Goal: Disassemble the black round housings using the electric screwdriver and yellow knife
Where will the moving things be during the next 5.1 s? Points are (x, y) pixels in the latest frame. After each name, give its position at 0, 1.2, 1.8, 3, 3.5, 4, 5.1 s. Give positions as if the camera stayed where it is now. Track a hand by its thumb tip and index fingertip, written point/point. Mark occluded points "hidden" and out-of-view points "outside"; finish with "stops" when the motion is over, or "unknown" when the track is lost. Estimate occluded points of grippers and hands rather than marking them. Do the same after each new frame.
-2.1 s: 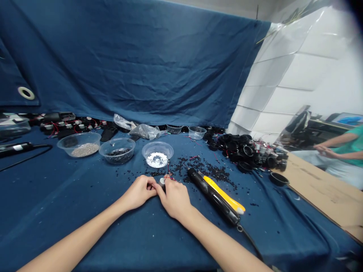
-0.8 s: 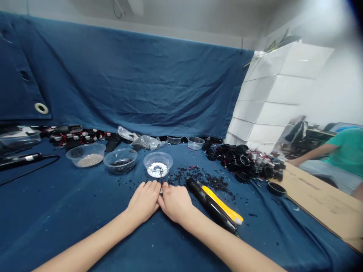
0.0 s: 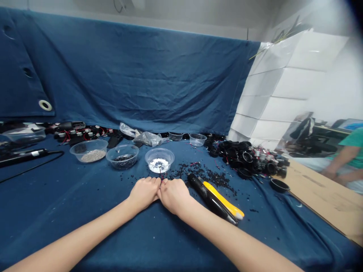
small silver motor with wires: hidden hidden hidden (242, 186) (322, 197) (208, 194) (174, 200)
black round housing: hidden hidden hidden hidden hidden (178, 194) (166, 200)
left hand: (160, 190)/(157, 186) (160, 191)/(157, 186) (162, 191)/(158, 188) (225, 185)/(217, 201) (256, 172)/(254, 169) (181, 178)/(186, 187) (170, 182)/(176, 190)
right hand: (160, 198)/(163, 190) (158, 196)/(163, 189) (156, 195)/(161, 189) (250, 180)/(243, 198) (330, 194)/(309, 199) (207, 193)/(201, 206) (166, 202)/(171, 201)

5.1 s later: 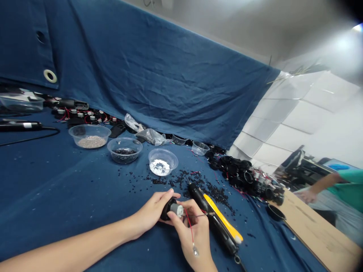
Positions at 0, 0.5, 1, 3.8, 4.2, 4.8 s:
small silver motor with wires: (178, 210) (177, 211) (185, 201) hidden hidden hidden
black round housing: (168, 209) (169, 209) (176, 201) (233, 261) (209, 252) (163, 174)
left hand: (177, 189)/(179, 198) (177, 189)/(179, 203) (184, 188)/(185, 203) outside/(259, 246) outside/(239, 224) (173, 184)/(174, 172)
right hand: (171, 211)/(173, 210) (172, 217)/(175, 214) (182, 206)/(181, 197) unknown

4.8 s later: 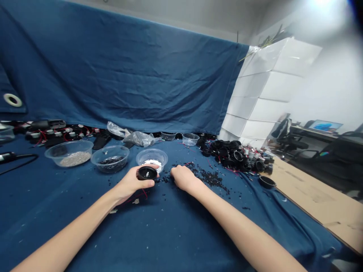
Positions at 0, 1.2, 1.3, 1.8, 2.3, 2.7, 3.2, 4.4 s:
black round housing: (147, 175) (148, 177) (148, 176) (149, 177) (150, 178) (150, 178) (149, 177) (157, 188)
black electric screwdriver: (206, 204) (206, 204) (206, 204) (206, 204) (206, 204) (206, 204) (206, 204) (215, 223)
left hand: (158, 182)/(159, 169) (159, 183)/(158, 172) (159, 183)/(159, 172) (160, 184)/(159, 173) (160, 184)/(159, 174) (160, 184)/(159, 174) (160, 181)/(159, 174) (165, 197)/(165, 181)
right hand: (168, 181)/(170, 175) (175, 165)/(177, 163) (175, 165)/(177, 163) (175, 164)/(177, 163) (176, 164)/(178, 164) (176, 165)/(178, 165) (176, 165)/(178, 165) (225, 242)/(222, 219)

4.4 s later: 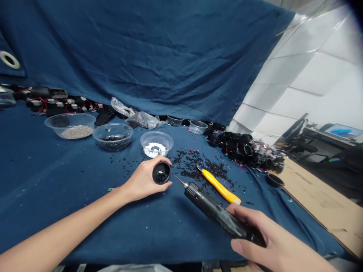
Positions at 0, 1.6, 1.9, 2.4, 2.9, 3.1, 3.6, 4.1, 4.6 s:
black round housing: (161, 173) (168, 185) (156, 164) (155, 165) (157, 168) (156, 169) (159, 186) stops
black electric screwdriver: (222, 216) (221, 227) (236, 228) (219, 219) (222, 219) (219, 218) (226, 224) (229, 224) (230, 224)
left hand: (169, 183)/(171, 166) (173, 188)/(176, 182) (165, 174)/(165, 160) (163, 175)/(164, 159) (166, 180)/(167, 163) (165, 183)/(168, 165) (164, 205)/(177, 182) (164, 208)/(178, 185) (166, 209)/(177, 185)
right hand: (231, 237)/(226, 211) (228, 240)/(221, 215) (240, 240)/(233, 213) (217, 223)/(212, 208) (219, 221)/(214, 206) (218, 223)/(211, 207) (232, 237)/(222, 212) (235, 235)/(226, 209) (235, 236)/(226, 210)

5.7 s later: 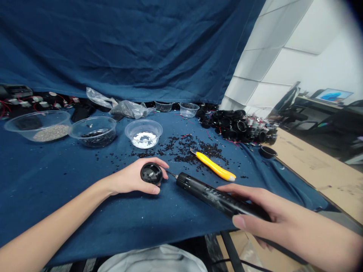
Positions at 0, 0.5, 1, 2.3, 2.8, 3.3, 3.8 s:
black round housing: (151, 174) (152, 175) (152, 176) (154, 176) (153, 176) (157, 179) (159, 183)
black electric screwdriver: (227, 203) (229, 205) (228, 205) (230, 206) (231, 207) (237, 216) (230, 215)
right hand: (232, 216)/(222, 188) (235, 217)/(224, 189) (234, 216)/(224, 190) (236, 216)/(225, 191) (236, 218)/(225, 192) (254, 235)/(237, 198) (242, 238)/(227, 201)

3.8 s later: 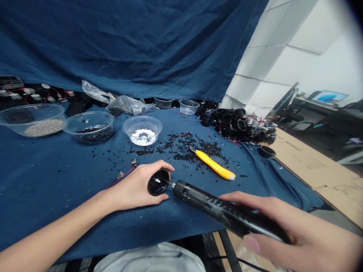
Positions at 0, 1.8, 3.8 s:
black electric screwdriver: (231, 215) hidden (223, 219)
left hand: (166, 195)/(174, 174) (162, 197)/(173, 183) (163, 195)/(172, 179)

